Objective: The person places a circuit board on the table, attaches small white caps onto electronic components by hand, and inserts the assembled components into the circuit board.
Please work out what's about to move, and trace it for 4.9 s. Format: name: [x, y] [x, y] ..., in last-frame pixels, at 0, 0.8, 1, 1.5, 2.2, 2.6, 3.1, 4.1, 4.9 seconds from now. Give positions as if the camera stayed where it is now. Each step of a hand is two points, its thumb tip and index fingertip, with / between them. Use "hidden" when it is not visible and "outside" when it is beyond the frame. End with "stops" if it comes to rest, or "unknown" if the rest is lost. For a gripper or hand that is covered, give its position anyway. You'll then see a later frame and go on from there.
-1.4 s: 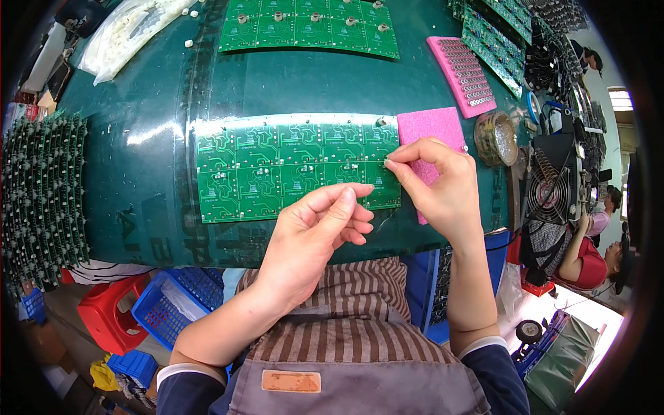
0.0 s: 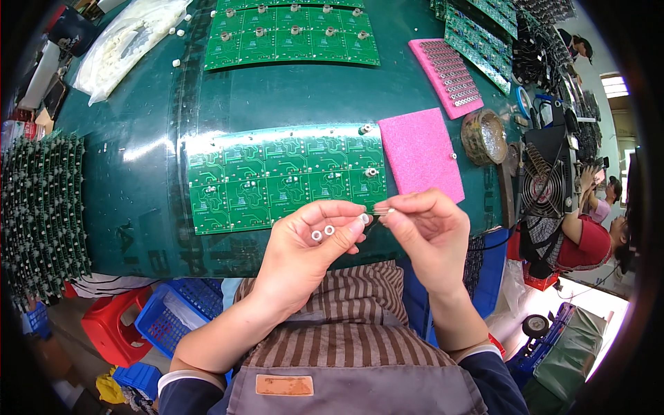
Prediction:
small metal component: [382, 212] [338, 131] [329, 126] [326, 125] [326, 125] [329, 130] stops
small metal component: [453, 156] [453, 156] [453, 156] [453, 156] [453, 156] [455, 156] [457, 156] [352, 221] [347, 166]
small white cap: [364, 219] hidden hidden hidden hidden [329, 132] stops
small white cap: [329, 230] hidden hidden hidden hidden hidden [341, 210] [347, 220] [347, 189]
small white cap: [316, 236] hidden hidden hidden hidden hidden [302, 235] [293, 245] hidden
left hand: [358, 224]/[360, 207] [330, 212]/[340, 197] [326, 209]/[341, 196] [312, 195]/[341, 202] [321, 201]/[347, 193] [320, 205]/[338, 199] [337, 215]/[344, 198] [334, 232]/[332, 200] [268, 224]/[295, 211]
right hand: [393, 213]/[395, 201] [350, 132]/[353, 126] [344, 124]/[344, 119] [342, 122]/[341, 117] [338, 125]/[341, 121] [391, 142]/[390, 129] [462, 161]/[461, 156] [351, 222]/[350, 215] [352, 169]/[351, 163]

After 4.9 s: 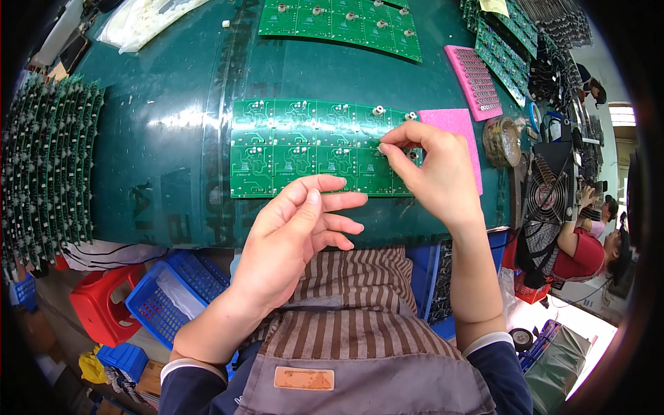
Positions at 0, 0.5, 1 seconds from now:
small metal component: [382, 148] [379, 153] [365, 153]
small white cap: [378, 171] [377, 154] [365, 154]
left hand: [317, 189]/[340, 181] [263, 148]/[288, 145] [237, 26]/[210, 10]
right hand: [393, 149]/[392, 144] [388, 158]/[393, 150] [427, 216]/[460, 178]

